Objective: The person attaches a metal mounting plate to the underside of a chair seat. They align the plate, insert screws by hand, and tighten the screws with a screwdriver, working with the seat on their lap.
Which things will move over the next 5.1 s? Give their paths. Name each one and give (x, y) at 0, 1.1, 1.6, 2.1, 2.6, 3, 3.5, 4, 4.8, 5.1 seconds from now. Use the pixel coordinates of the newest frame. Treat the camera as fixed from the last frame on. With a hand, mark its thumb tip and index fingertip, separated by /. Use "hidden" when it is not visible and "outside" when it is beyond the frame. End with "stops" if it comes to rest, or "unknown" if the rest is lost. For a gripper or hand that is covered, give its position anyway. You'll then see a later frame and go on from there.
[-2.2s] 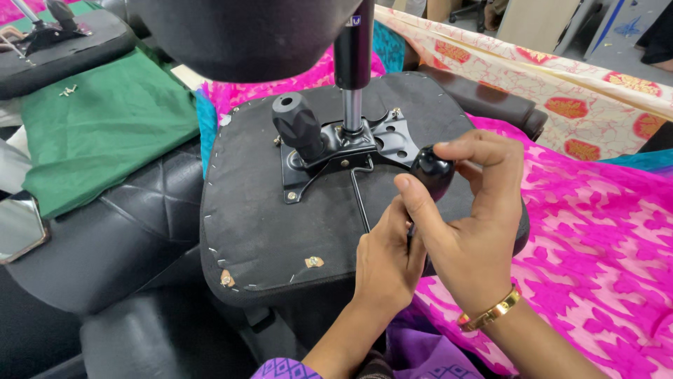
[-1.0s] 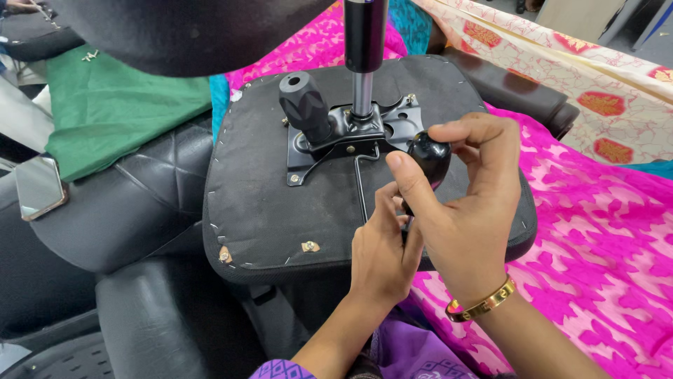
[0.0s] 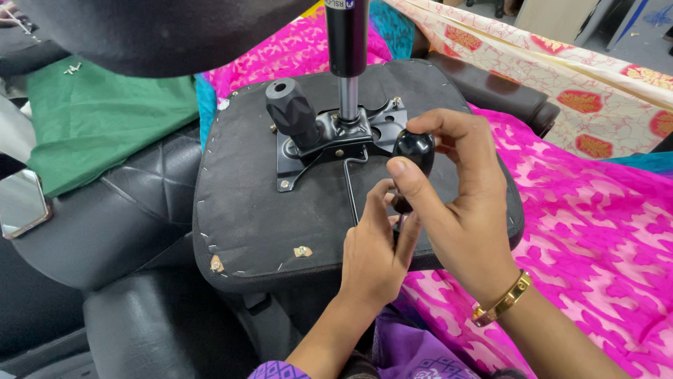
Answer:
black-handled screwdriver: (408, 175) (403, 174) (401, 169) (405, 162) (415, 169) (404, 173) (415, 173) (428, 174) (420, 177) (415, 176)
left hand: (421, 213)/(395, 181) (412, 209)/(402, 187) (407, 204)/(402, 183) (406, 203)/(397, 177) (419, 210)/(402, 177) (411, 208)/(402, 177) (413, 206)/(411, 180) (426, 212)/(409, 182) stops
right hand: (396, 162)/(420, 124) (415, 146)/(421, 120) (421, 151)/(409, 118) (389, 162)/(425, 115) (400, 158)/(434, 127) (409, 158)/(421, 125) (417, 165)/(425, 110) (405, 161)/(456, 123) (426, 158)/(432, 121) (422, 149)/(427, 117)

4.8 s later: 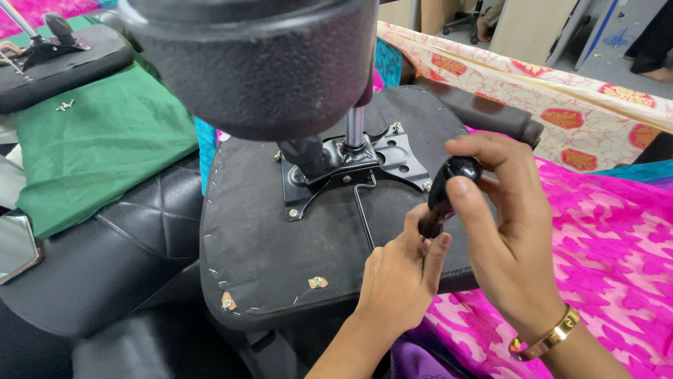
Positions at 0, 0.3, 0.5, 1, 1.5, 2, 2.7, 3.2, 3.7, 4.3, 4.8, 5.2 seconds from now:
black-handled screwdriver: (443, 203) (438, 202) (443, 203) (446, 208) (443, 205) (432, 208) (436, 205) (434, 208) (424, 207) (421, 211) (427, 213) (434, 212)
right hand: (455, 186)/(458, 150) (449, 177)/(451, 146) (450, 173)/(458, 146) (451, 181)/(471, 156) (427, 183)/(456, 160) (432, 188)/(449, 155) (425, 196)/(448, 162) (426, 198)/(438, 164) (433, 194)/(437, 161) (435, 201)/(441, 173) (432, 202)/(428, 172) (428, 195)/(442, 159)

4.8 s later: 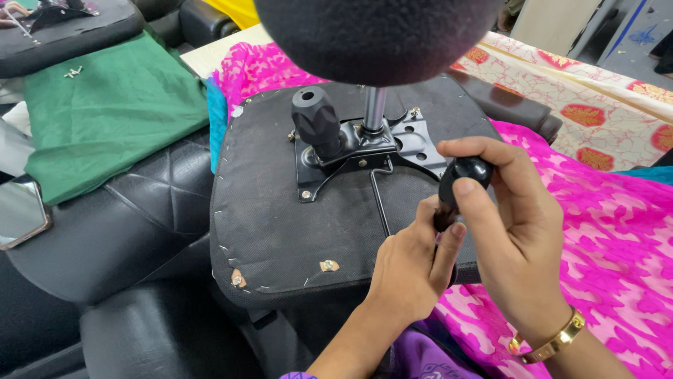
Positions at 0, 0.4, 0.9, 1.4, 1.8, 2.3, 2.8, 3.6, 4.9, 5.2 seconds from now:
black-handled screwdriver: (451, 198) (459, 197) (455, 197) (451, 197) (454, 201) (463, 200) (456, 201) (467, 195) (457, 184) (443, 172)
left hand: (462, 221)/(446, 203) (464, 223)/(449, 202) (464, 222)/(444, 199) (465, 225)/(440, 200) (463, 225)/(444, 202) (466, 227)/(450, 207) (466, 232)/(436, 211) (472, 232)/(448, 208) (469, 263)/(431, 211) (468, 261)/(429, 206)
right hand: (463, 186)/(460, 153) (458, 178)/(476, 140) (451, 184)/(483, 150) (466, 184)/(478, 156) (480, 196)/(480, 154) (458, 179)/(483, 154) (442, 185)/(479, 163) (451, 172)/(482, 158) (478, 163)/(481, 127) (456, 149)/(459, 108)

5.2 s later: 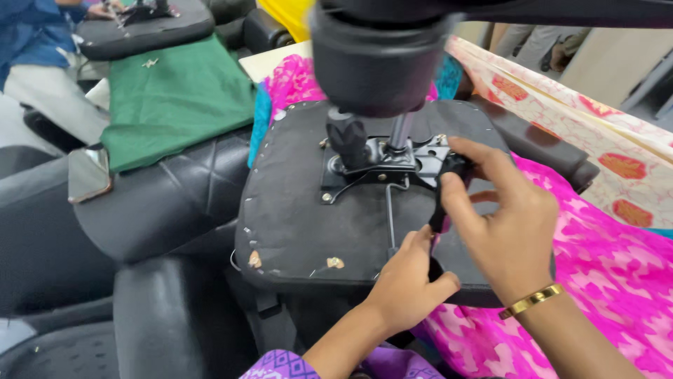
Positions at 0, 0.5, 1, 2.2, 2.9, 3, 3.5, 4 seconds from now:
black-handled screwdriver: (444, 198) (445, 205) (455, 210) (460, 207) (462, 205) (464, 205) (464, 206) (454, 210)
left hand: (457, 281)/(432, 227) (455, 260)/(439, 238) (456, 242)/(438, 228) (454, 237)/(441, 213) (460, 242)/(446, 214) (462, 241)/(449, 211) (451, 233)/(443, 212) (461, 240)/(440, 213)
right hand: (452, 180)/(460, 146) (447, 185)/(453, 154) (437, 202)/(474, 171) (482, 197)/(477, 154) (476, 192)/(481, 157) (495, 199)/(487, 164) (483, 201)/(487, 164) (454, 203)/(465, 167)

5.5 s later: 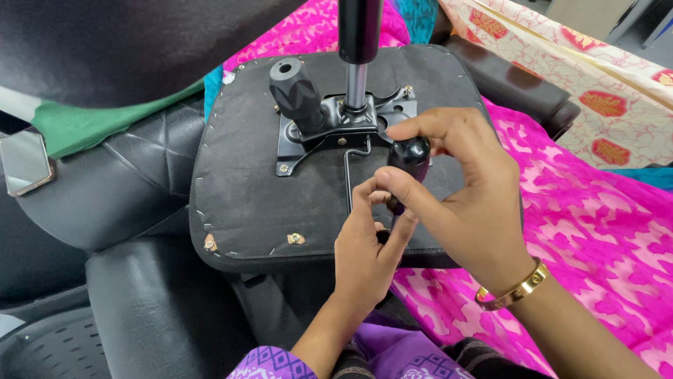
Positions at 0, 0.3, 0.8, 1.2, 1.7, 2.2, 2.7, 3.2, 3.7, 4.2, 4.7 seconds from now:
black-handled screwdriver: (405, 175) (406, 174) (413, 174) (415, 176) (415, 173) (406, 182) (403, 180) (423, 176) (434, 170) (436, 165) (413, 172)
left hand: (417, 208)/(385, 172) (411, 208)/(394, 176) (409, 209)/(402, 183) (417, 212)/(400, 181) (412, 212)/(402, 188) (409, 216)/(394, 186) (384, 201)/(400, 188) (394, 200)/(407, 184) (419, 213)/(409, 187) (419, 215)/(405, 187) (410, 214)/(403, 183)
right hand: (386, 170)/(398, 128) (422, 170)/(419, 132) (419, 176)/(419, 128) (393, 163)/(416, 128) (396, 166)/(436, 128) (393, 181)/(399, 140) (391, 183)/(404, 137) (433, 179)/(445, 124) (409, 164)/(429, 122) (417, 152)/(442, 117) (414, 166)/(417, 124)

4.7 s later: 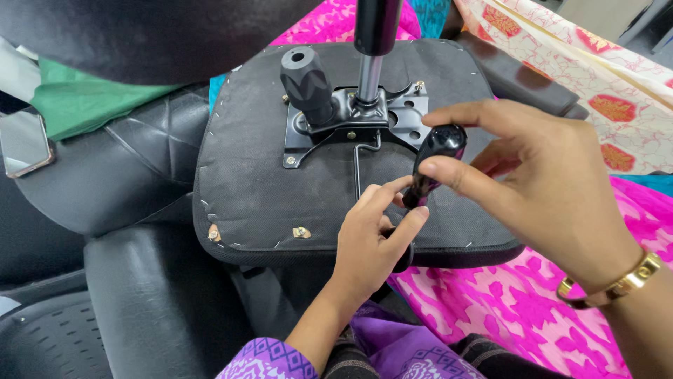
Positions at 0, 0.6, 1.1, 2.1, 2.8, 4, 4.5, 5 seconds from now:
black-handled screwdriver: (430, 171) (427, 168) (422, 169) (400, 171) (418, 164) (414, 175) (414, 172) (434, 171)
left hand: (424, 214)/(417, 182) (423, 210)/(412, 179) (420, 212)/(411, 180) (414, 203)/(408, 182) (405, 201)/(410, 178) (425, 207)/(412, 196) (422, 204)/(413, 200) (423, 209)/(420, 190)
right hand: (434, 164)/(438, 121) (415, 162)/(434, 124) (424, 153)/(426, 120) (405, 166)/(387, 124) (394, 150)/(441, 117) (412, 175)/(394, 132) (398, 160)/(399, 127) (420, 154)/(443, 132)

